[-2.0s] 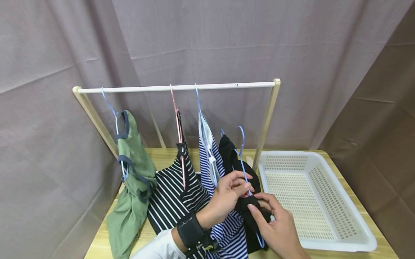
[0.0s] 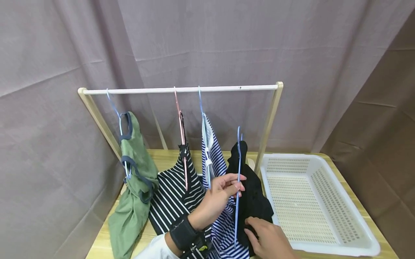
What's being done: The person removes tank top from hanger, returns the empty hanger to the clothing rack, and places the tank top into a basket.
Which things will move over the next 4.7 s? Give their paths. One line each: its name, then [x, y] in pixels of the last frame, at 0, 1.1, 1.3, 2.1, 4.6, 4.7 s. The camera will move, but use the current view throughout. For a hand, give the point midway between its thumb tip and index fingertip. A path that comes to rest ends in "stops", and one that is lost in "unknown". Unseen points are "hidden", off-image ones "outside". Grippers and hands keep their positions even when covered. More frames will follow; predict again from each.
black tank top: [253, 199] [254, 210] [253, 210] [253, 201] [250, 198] [252, 198]
blue wire hanger: [239, 183] [240, 189] [239, 189] [242, 190] [242, 192] [241, 187]
left hand: [250, 181] [250, 187] [250, 188] [253, 192] [255, 193] [253, 190]
right hand: [252, 226] [252, 176] [253, 174] [255, 158] [248, 206] [249, 207]

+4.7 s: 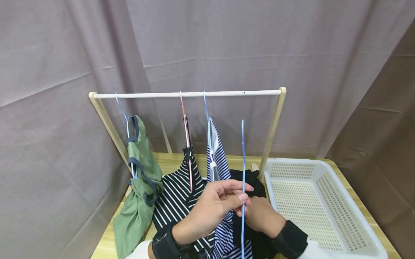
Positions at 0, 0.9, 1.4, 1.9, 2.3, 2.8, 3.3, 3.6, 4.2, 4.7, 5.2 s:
blue wire hanger: [244, 189] [230, 145] [236, 141] [237, 140] [234, 143] stops
left hand: [257, 192] [242, 146] [247, 140] [247, 138] [246, 142] [244, 138] [229, 146] [217, 171] [215, 198] [213, 201] [214, 203]

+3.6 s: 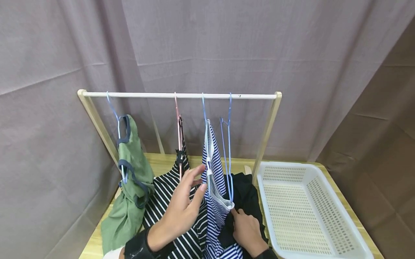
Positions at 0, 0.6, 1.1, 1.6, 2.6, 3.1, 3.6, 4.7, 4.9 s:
left hand: [212, 174] [208, 201] [206, 204] [207, 206] [208, 209] stops
right hand: [239, 215] [240, 216] [240, 217] [241, 218] [242, 207] [239, 198] stops

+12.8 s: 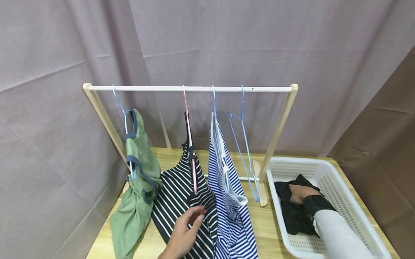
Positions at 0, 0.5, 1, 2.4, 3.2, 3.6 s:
black tank top: hidden [297, 207] [295, 207] hidden [306, 205] [306, 205]

